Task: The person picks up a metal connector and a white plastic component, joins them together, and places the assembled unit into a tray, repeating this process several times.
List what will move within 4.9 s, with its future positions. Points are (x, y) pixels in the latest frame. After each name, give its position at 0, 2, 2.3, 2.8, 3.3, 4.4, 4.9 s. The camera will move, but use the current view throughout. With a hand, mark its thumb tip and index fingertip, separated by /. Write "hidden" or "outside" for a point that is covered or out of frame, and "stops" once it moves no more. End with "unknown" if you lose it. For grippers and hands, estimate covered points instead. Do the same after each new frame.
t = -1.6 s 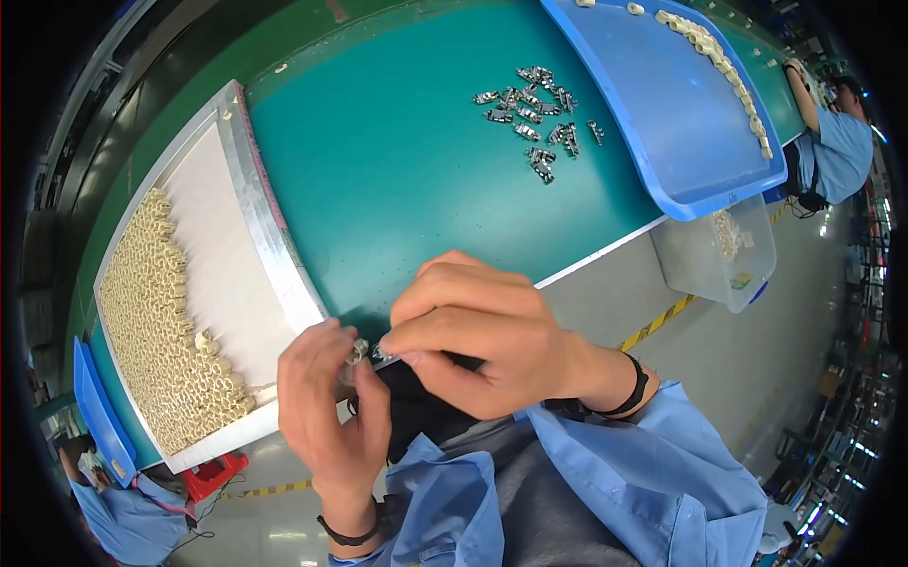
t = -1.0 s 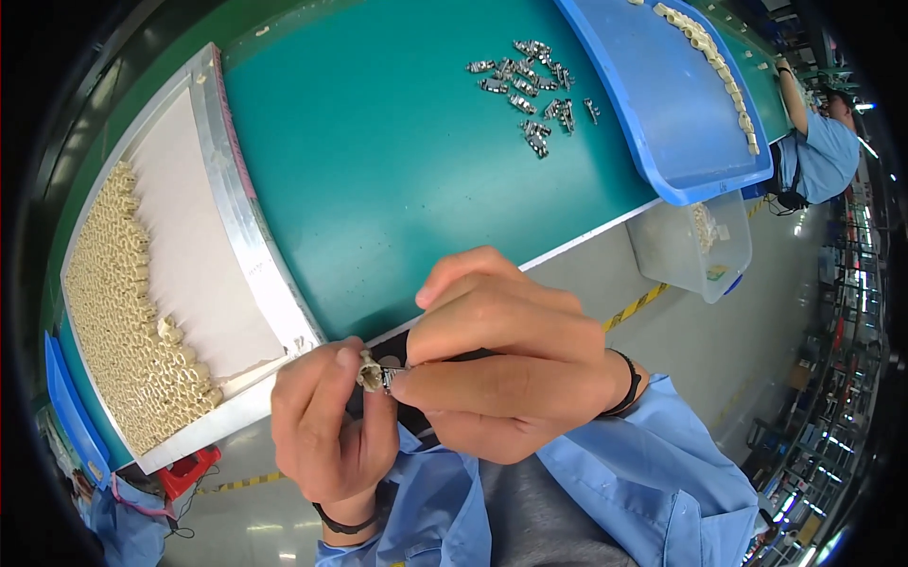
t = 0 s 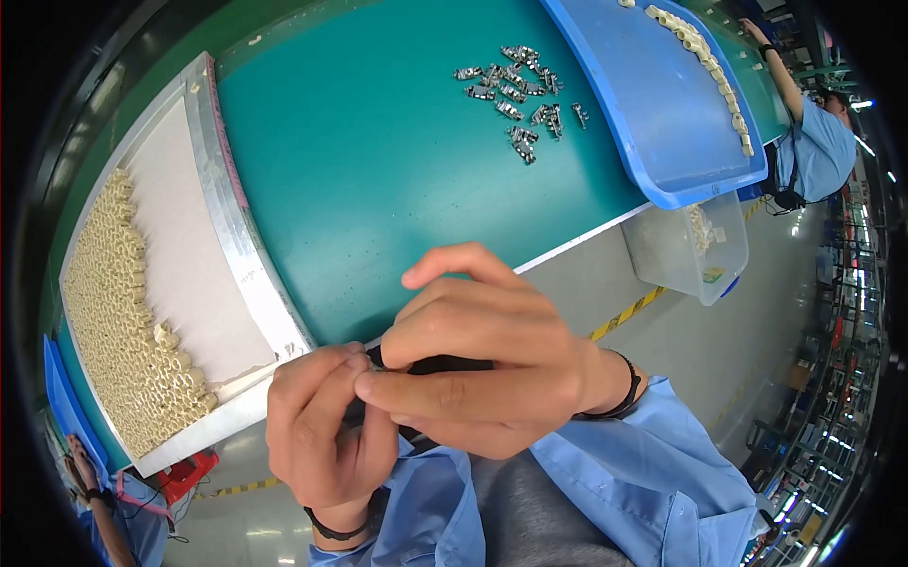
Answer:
white plastic housing: (163, 335) (163, 335) (141, 330) (150, 334) (136, 327) (384, 375) (405, 376)
metal connector: (509, 111) (460, 137) (461, 138) (462, 139) (457, 141) (408, 381) (428, 384)
left hand: (377, 367)/(354, 357) (141, 342)/(138, 328) (153, 337)/(153, 326) (156, 344)/(156, 329) (146, 334)/(140, 317) (383, 373)/(361, 355) (393, 375)/(384, 359)
right hand: (405, 385)/(376, 379) (475, 148)/(470, 137) unknown

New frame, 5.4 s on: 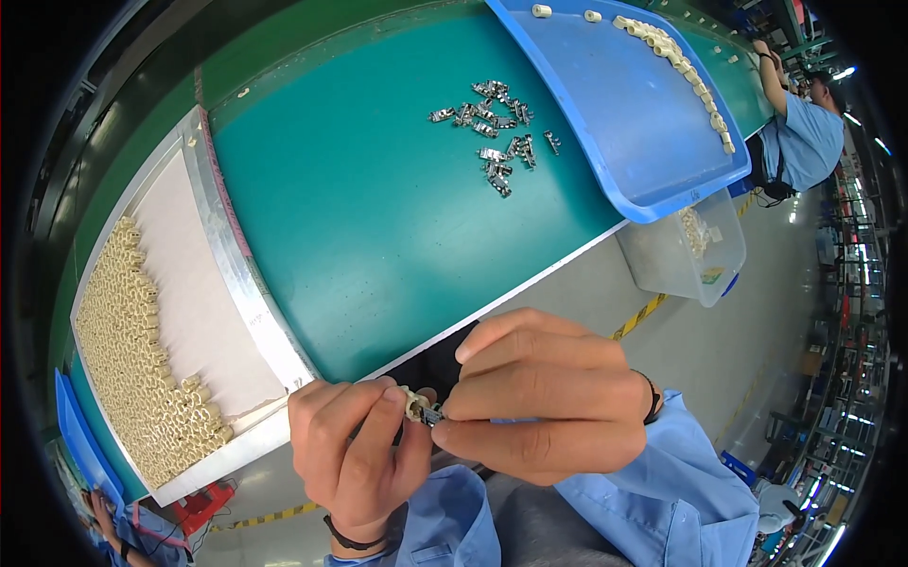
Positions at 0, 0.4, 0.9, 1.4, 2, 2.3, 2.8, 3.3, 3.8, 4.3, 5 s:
white plastic housing: (416, 405) (425, 406) (406, 386) (426, 394) (434, 402) (444, 405) (365, 302) (255, 112) (336, 14) (356, 3) outside
metal connector: (431, 415) (430, 413) (445, 403) (462, 391) (453, 404) (462, 406) hidden hidden hidden hidden hidden
left hand: (401, 406)/(398, 389) (408, 403)/(406, 390) (408, 387)/(394, 375) (437, 393)/(403, 373) (435, 400)/(409, 377) (441, 402)/(420, 381) (444, 394)/(424, 375) (243, 174)/(231, 159) (327, 37)/(318, 31) (135, 330)/(134, 317) (179, 392)/(182, 377)
right hand: (458, 432)/(448, 425) (465, 426)/(446, 423) (430, 403)/(418, 403) (476, 410)/(479, 374) (459, 420)/(473, 391) (468, 424)/(484, 393) (442, 409)/(438, 380) (508, 199)/(495, 162) (510, 213)/(490, 193) (521, 190)/(507, 176) (504, 199)/(494, 183)

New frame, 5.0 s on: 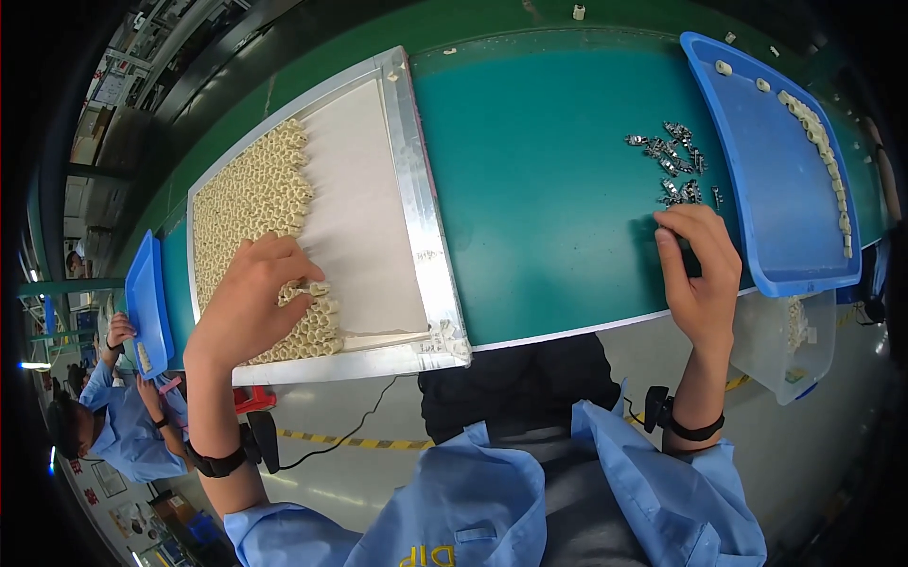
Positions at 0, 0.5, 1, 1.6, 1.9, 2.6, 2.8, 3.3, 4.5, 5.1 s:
white plastic housing: (318, 289) (308, 275) (309, 267) (432, 347) (484, 375) (520, 398) (523, 402) (534, 412) (536, 415) (484, 40)
metal connector: hidden hidden (665, 228) (593, 348) (542, 401) hidden hidden hidden hidden hidden
left hand: (300, 292)/(311, 281) (299, 282)/(305, 272) (295, 285)/(308, 265) (426, 359)/(449, 325) (496, 375)/(518, 324) (530, 400)/(527, 369) (534, 407)/(531, 372) (546, 418)/(550, 383) (555, 417)/(557, 383) (484, 58)/(477, 38)
right hand: (667, 232)/(665, 216) (664, 235)/(661, 219) (671, 235)/(670, 219) (598, 353)/(586, 338) (550, 395)/(536, 395) (578, 412)/(570, 408) (572, 416)/(564, 418) (581, 425)/(577, 423) (580, 424)/(579, 411) (658, 214)/(663, 185)

